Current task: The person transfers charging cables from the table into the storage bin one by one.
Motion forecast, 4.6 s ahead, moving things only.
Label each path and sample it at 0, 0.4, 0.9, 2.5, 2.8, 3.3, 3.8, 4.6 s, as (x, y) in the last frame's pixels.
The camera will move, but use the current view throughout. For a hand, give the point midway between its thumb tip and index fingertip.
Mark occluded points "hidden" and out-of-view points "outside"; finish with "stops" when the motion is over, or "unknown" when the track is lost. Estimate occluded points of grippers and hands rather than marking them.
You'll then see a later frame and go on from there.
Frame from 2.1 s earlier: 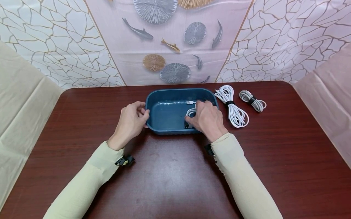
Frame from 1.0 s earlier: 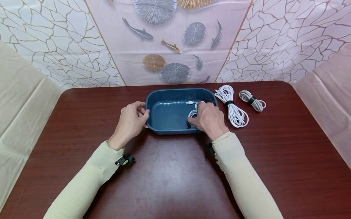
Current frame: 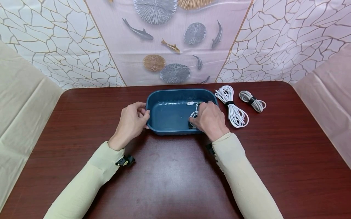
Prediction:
right hand: (199, 117) (199, 115) (199, 114) (202, 108) (203, 107) (205, 106) (206, 104) (210, 100)

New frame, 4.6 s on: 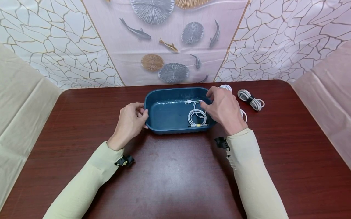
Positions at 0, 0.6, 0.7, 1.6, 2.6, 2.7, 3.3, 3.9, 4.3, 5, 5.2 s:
right hand: (208, 99) (213, 96) (213, 96) (218, 95) (226, 93) (226, 93) (230, 92) (234, 92) (236, 92) (244, 91) (246, 91)

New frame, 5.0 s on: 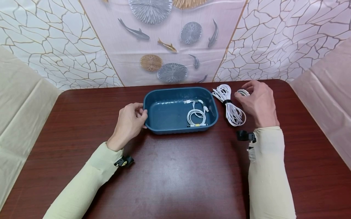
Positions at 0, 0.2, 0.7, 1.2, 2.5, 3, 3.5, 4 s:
right hand: (242, 90) (244, 91) (245, 92) (245, 92) (252, 93) (254, 95) stops

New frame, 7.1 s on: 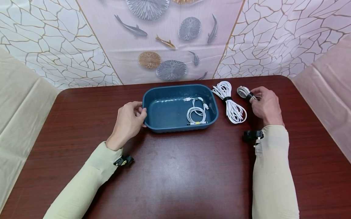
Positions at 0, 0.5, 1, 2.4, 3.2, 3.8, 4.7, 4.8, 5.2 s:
small off-white cable bundle with black strap: (250, 96) (250, 96) (250, 95) (251, 91) (252, 90) (252, 89) (248, 87) stops
right hand: (254, 96) (254, 95) (255, 95) (255, 91) (256, 91) (256, 89) (252, 87) stops

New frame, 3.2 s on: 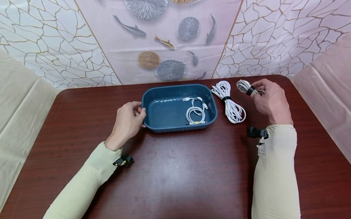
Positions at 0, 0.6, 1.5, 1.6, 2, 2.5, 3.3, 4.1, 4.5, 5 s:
small off-white cable bundle with black strap: (251, 90) (251, 89) (247, 87) (247, 87) (246, 87) (244, 86) (241, 86) (235, 85) (231, 85) (228, 85)
right hand: (255, 90) (254, 89) (251, 87) (251, 87) (250, 87) (248, 86) (246, 85) (240, 85) (236, 85) (233, 85)

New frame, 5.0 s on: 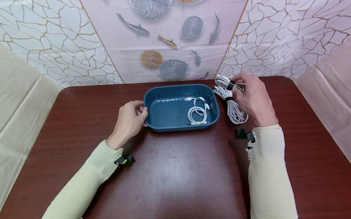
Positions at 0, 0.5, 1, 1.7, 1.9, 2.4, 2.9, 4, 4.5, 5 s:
small off-white cable bundle with black strap: (231, 85) (227, 85) (225, 85) (221, 85) (221, 85) (220, 85) (218, 85) (213, 86) (210, 86) (207, 87)
right hand: (236, 85) (232, 85) (230, 85) (226, 85) (226, 85) (225, 85) (222, 85) (218, 86) (216, 87) (213, 88)

